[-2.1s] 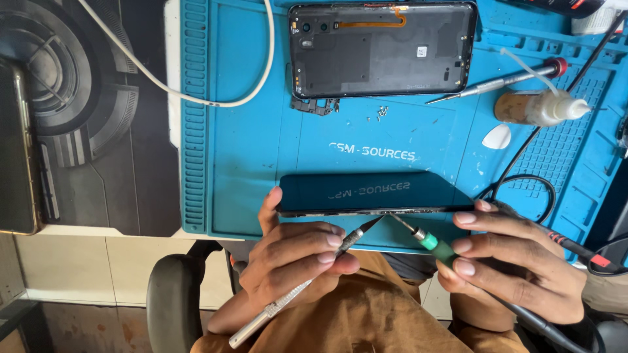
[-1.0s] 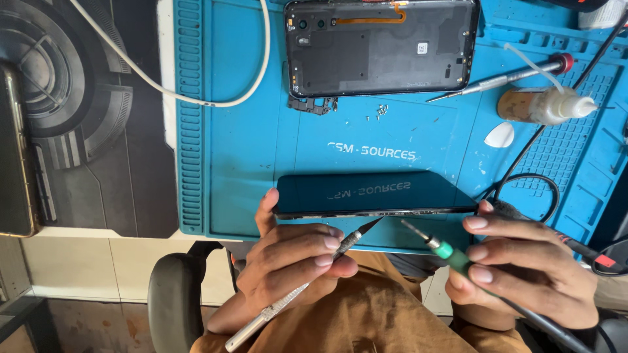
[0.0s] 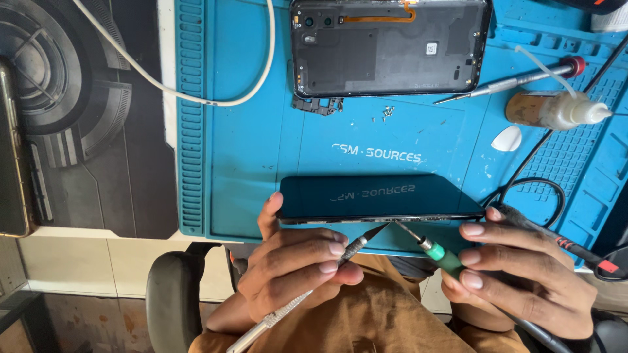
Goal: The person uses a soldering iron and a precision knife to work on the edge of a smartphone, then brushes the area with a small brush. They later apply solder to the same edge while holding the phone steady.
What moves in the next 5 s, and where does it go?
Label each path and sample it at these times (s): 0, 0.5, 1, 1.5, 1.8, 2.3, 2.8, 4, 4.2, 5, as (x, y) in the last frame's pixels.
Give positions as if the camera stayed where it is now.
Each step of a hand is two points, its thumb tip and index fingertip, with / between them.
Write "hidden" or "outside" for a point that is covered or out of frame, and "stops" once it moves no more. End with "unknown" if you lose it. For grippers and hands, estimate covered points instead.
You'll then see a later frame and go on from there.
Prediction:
green-handled soldering iron: (451, 263) (474, 273) (470, 268) (467, 267) (466, 269) (464, 270) (463, 271) (460, 273) (462, 274) (471, 274)
left hand: (361, 272)/(325, 269) (361, 272)/(325, 269) (357, 275)/(320, 268) (359, 279)/(322, 269) (357, 277)/(322, 269) (353, 279)/(318, 268) (354, 281)/(319, 269) stops
right hand: (450, 284)/(461, 274) (466, 273)/(493, 274) (453, 268)/(491, 275) (455, 278)/(489, 277) (457, 297)/(465, 278) (480, 306)/(482, 288) (477, 299)/(471, 285) (474, 301)/(471, 287) (471, 308)/(476, 289) (473, 295)/(491, 286)

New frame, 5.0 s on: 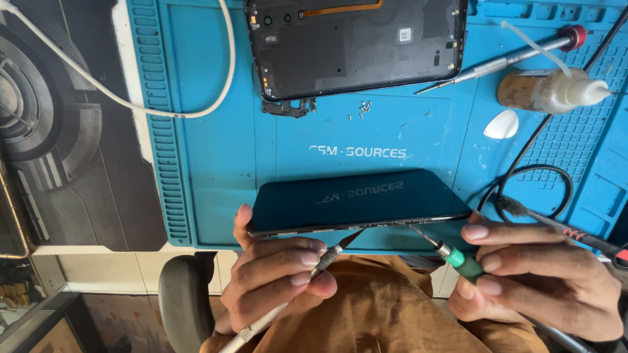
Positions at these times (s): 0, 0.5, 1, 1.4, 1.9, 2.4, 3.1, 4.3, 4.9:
right hand: (473, 291)/(490, 283) (476, 294)/(487, 285) (462, 284)/(489, 282) (464, 282)/(492, 280) (459, 281)/(493, 283) (456, 281)/(497, 287) (462, 289)/(497, 286) (459, 297)/(483, 286) (455, 288)/(481, 287)

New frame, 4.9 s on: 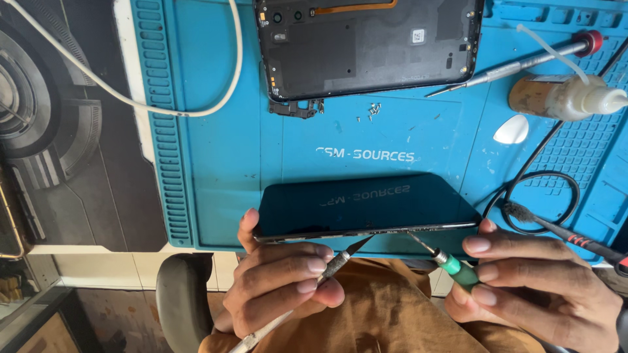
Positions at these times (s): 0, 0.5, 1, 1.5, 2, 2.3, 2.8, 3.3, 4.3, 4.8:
black smartphone with exposed edge: (365, 207) (365, 207) (364, 207) (363, 208) (365, 208) (365, 208) (366, 207) (365, 208) (369, 228) (353, 274)
green-handled soldering iron: (466, 277) (467, 279) (464, 277) (463, 280) (461, 279) (466, 279) (465, 279) (466, 280) (519, 318) outside
silver precision knife: (297, 304) (298, 305) (296, 304) (295, 305) (297, 305) (296, 305) (297, 304) (297, 306) (253, 296) (244, 297)
left hand: (341, 296)/(303, 286) (341, 298)/(302, 287) (342, 299)/(300, 287) (340, 299)/(298, 287) (341, 301)/(300, 288) (341, 300)/(300, 289) (342, 299)/(301, 288) (342, 299)/(300, 287) (309, 296)/(277, 270) (309, 290)/(276, 278)
right hand: (460, 295)/(488, 296) (462, 295)/(477, 297) (463, 307)/(480, 300) (462, 308)/(483, 302) (460, 313)/(466, 301) (455, 289)/(489, 297) (461, 307)/(485, 305) (453, 302)/(482, 302) (505, 322)/(524, 291) unknown

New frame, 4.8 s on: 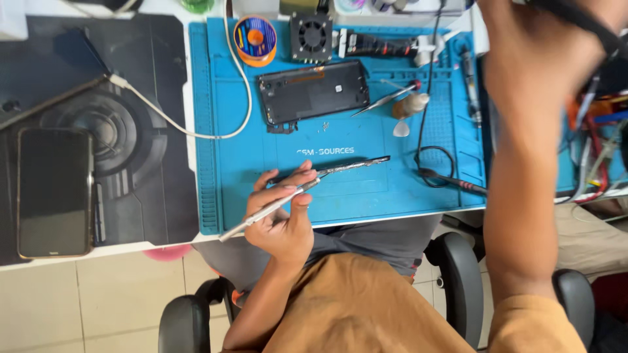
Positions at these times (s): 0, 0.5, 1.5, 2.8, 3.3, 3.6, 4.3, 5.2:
black smartphone with exposed edge: (332, 169) (333, 171) (331, 162) (329, 154) (332, 167) (327, 173) (334, 179) (339, 180)
green-handled soldering iron: (436, 62) outside outside hidden hidden hidden hidden hidden
silver precision knife: (273, 206) (283, 214) (275, 220) (279, 216) (258, 219) (191, 208) (238, 150) (238, 150)
small black and red brush: (453, 182) (453, 182) (453, 182) (453, 182) (453, 182) (453, 182) (453, 182) (455, 164)
left hand: (310, 187)/(291, 189) (317, 197)/(299, 199) (311, 201)/(290, 199) (314, 199)/(293, 191) (301, 206)/(278, 196) (247, 190)/(224, 183) (234, 165)/(258, 130) (320, 192)/(325, 188)
right hand: (510, 7)/(517, 19) outside outside (458, 43)/(464, 33) (385, 159)/(382, 149) (388, 163)/(385, 157) (391, 179)/(392, 174) (452, 151)/(459, 150)

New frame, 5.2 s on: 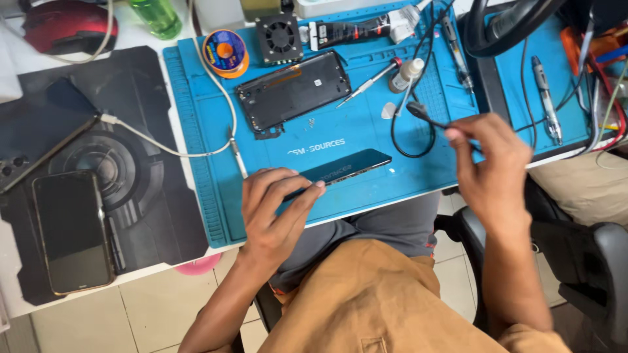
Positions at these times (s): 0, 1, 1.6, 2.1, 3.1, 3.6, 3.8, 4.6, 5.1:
black smartphone with exposed edge: (334, 173) (322, 168) (331, 158) (329, 156) (332, 154) stops
small black and red brush: (456, 134) hidden (377, 229) (376, 225) (382, 224) (385, 223) (386, 221) (381, 215) (376, 227)
left hand: (319, 187)/(320, 182) (319, 185)/(312, 177) (321, 180)/(320, 166) (319, 185)/(319, 170) (319, 188)/(319, 172) stops

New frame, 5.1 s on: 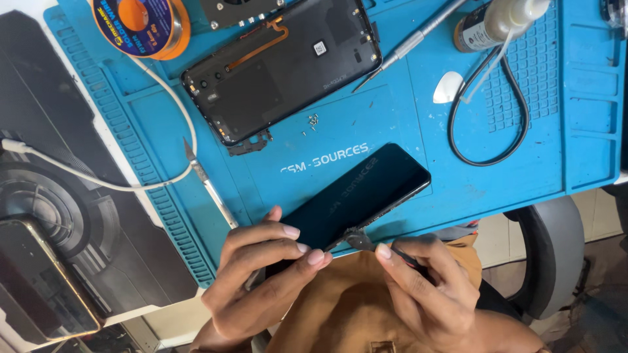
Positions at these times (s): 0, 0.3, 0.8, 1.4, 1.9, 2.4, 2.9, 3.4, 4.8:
black smartphone with exposed edge: (349, 201) (350, 200) (353, 201) (351, 202) (348, 203) (345, 207) (343, 211) (340, 215) (340, 208)
small black and red brush: (407, 260) (422, 241) (405, 261) (423, 244) (420, 247) (432, 238) (423, 255) (417, 243) (442, 237)
right hand: (387, 260)/(384, 243) (407, 250)/(405, 230) (390, 262)/(383, 246) (406, 250)/(406, 231) (409, 255)/(406, 235) (413, 236)/(417, 221) (407, 245)/(405, 230) (406, 246)/(386, 236) (422, 243)/(417, 226)

